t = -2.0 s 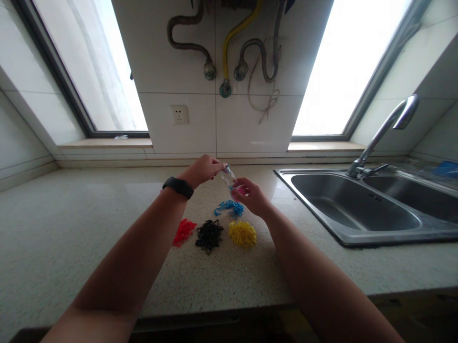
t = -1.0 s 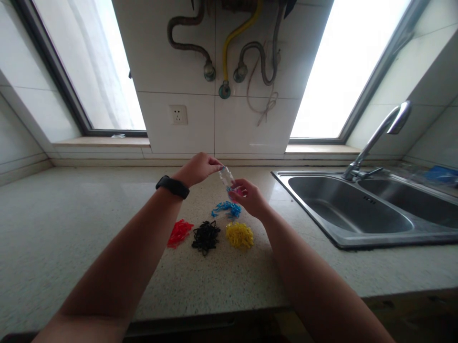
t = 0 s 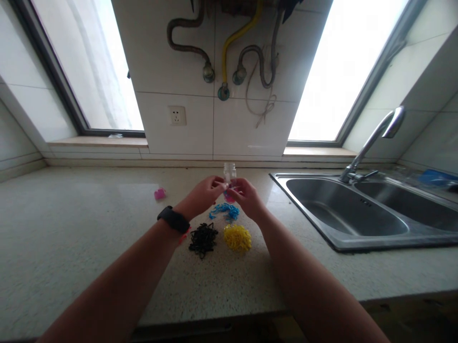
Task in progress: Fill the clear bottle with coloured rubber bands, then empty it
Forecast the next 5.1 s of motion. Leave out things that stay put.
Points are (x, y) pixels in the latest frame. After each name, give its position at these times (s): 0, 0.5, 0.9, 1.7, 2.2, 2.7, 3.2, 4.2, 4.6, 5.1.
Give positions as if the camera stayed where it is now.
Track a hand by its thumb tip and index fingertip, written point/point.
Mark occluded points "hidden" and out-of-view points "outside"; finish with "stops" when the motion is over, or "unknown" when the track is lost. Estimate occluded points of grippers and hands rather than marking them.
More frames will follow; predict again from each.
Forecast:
clear plastic bottle: (230, 181) (223, 185) (223, 183) (230, 184) (228, 182) (219, 177) (221, 179) (221, 180) (225, 186) (233, 189)
small bunch of blue rubber bands: hidden hidden hidden hidden hidden hidden hidden (231, 197) (244, 179) (245, 175)
left hand: (227, 185)/(226, 184) (221, 192)/(223, 191) (215, 190)/(221, 185) (211, 189)/(218, 185) (222, 198)/(223, 189) (217, 194)/(220, 189) (218, 196)/(221, 190) (218, 197)/(219, 188) (220, 202)/(222, 194) (224, 208)/(224, 197)
right hand: (227, 192)/(231, 183) (224, 194)/(223, 185) (227, 193)/(222, 184) (231, 190)/(229, 183) (228, 191)/(227, 182) (235, 191)/(233, 188) (233, 213)/(232, 207) (231, 198)/(230, 196) (245, 177)/(244, 175) (246, 175)/(245, 172)

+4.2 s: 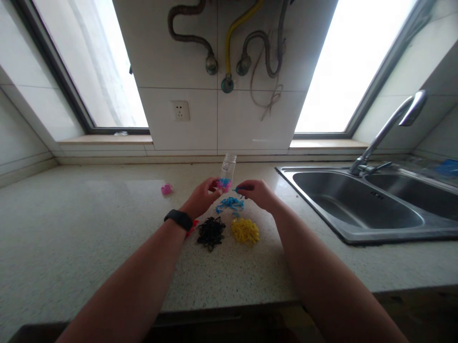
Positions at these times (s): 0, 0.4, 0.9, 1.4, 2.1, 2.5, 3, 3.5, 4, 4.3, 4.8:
clear plastic bottle: (227, 173) (231, 179) (239, 182) (237, 182) (236, 182) (229, 176) (227, 173) stops
small bunch of blue rubber bands: (238, 191) (251, 172) (251, 168) (248, 170) hidden hidden hidden hidden hidden hidden hidden
left hand: (224, 190)/(225, 182) (226, 195)/(228, 188) (231, 201)/(231, 191) (229, 200)/(229, 190) (231, 200)/(230, 190) (225, 192)/(224, 183) (224, 189)/(222, 182) stops
right hand: (237, 192)/(236, 190) (251, 170)/(251, 168) (253, 168)/(252, 165) (251, 170)/(247, 165) (254, 174)/(246, 165) (237, 189)/(238, 190) (238, 199)/(237, 198) (231, 220)/(228, 220) (237, 199)/(236, 200) (237, 204)/(240, 196) (237, 207)/(234, 201)

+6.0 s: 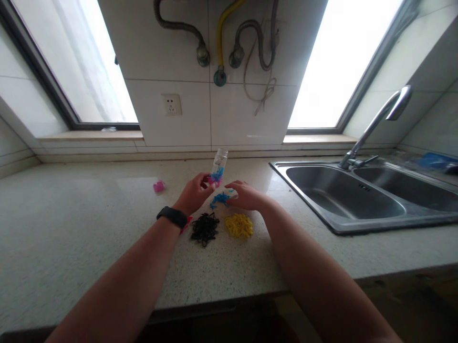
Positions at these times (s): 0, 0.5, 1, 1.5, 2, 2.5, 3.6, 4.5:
clear plastic bottle: (218, 167) (218, 168) (218, 167) (217, 167) (217, 167) (217, 167) (220, 174) (227, 181)
small bunch of blue rubber bands: hidden hidden hidden hidden hidden (227, 199) (243, 170) (241, 170)
left hand: (216, 184)/(215, 178) (215, 184)/(214, 177) (215, 184)/(215, 178) (214, 184)/(214, 177) (213, 184)/(214, 177) (213, 184)/(214, 177) (217, 190)/(215, 182) (222, 197)/(219, 186)
right hand: (227, 202)/(225, 187) (231, 197)/(225, 189) (230, 198)/(224, 192) (225, 207)/(224, 195) (232, 196)/(229, 191) (225, 205)/(228, 202) (243, 170)/(243, 170) (243, 170)/(237, 167)

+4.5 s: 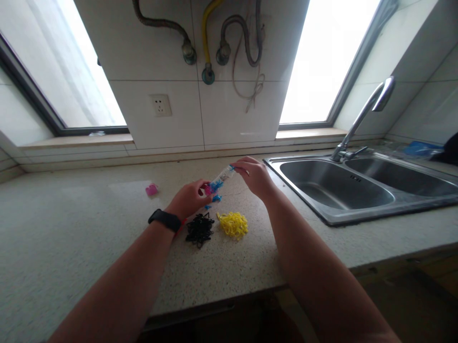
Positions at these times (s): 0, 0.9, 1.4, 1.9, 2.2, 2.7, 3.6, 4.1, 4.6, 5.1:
clear plastic bottle: (220, 180) (218, 176) (216, 175) (223, 174) (229, 172) (229, 172) (225, 174) stops
left hand: (215, 196)/(212, 185) (213, 193)/(211, 184) (215, 192)/(214, 184) (213, 191)/(213, 183) (209, 197)/(211, 193) (210, 207)/(213, 202) (205, 201)/(211, 195) (205, 202)/(216, 196) (207, 202)/(205, 202) (205, 200)/(205, 200)
right hand: (235, 168)/(229, 166) (241, 163)/(235, 155) (228, 173)/(226, 156) (222, 180)/(224, 169) (228, 177)/(227, 167) (229, 180)/(229, 171) (226, 180)/(225, 172) stops

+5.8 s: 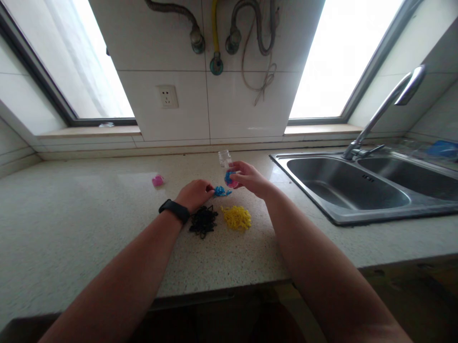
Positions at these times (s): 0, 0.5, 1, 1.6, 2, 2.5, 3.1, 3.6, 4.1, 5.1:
clear plastic bottle: (228, 169) (227, 169) (229, 168) (231, 169) (227, 168) (228, 169) (228, 170) (227, 173) (227, 172) (237, 166)
bunch of blue rubber bands: (220, 191) (221, 192) (219, 189) (211, 166) (214, 154) (220, 160) (223, 163) (223, 165) hidden hidden
left hand: (216, 192)/(214, 193) (220, 196)/(215, 197) (215, 190)/(212, 193) (207, 167)/(206, 168) (209, 153)/(206, 154) (218, 157)/(213, 158) (220, 157)/(220, 161) (217, 160)/(221, 166) (216, 155)/(222, 160) (211, 172)/(215, 170)

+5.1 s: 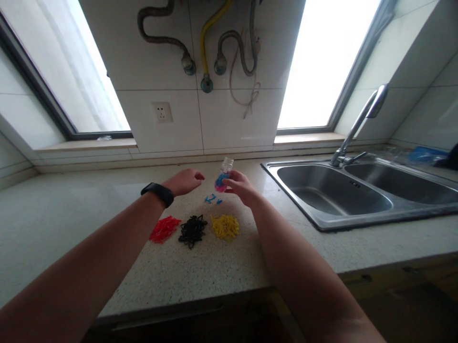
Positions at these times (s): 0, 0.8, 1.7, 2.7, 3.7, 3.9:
left hand: (200, 182)/(205, 180) (205, 201)/(212, 200) (209, 199)/(211, 198) (211, 199)/(210, 198) stops

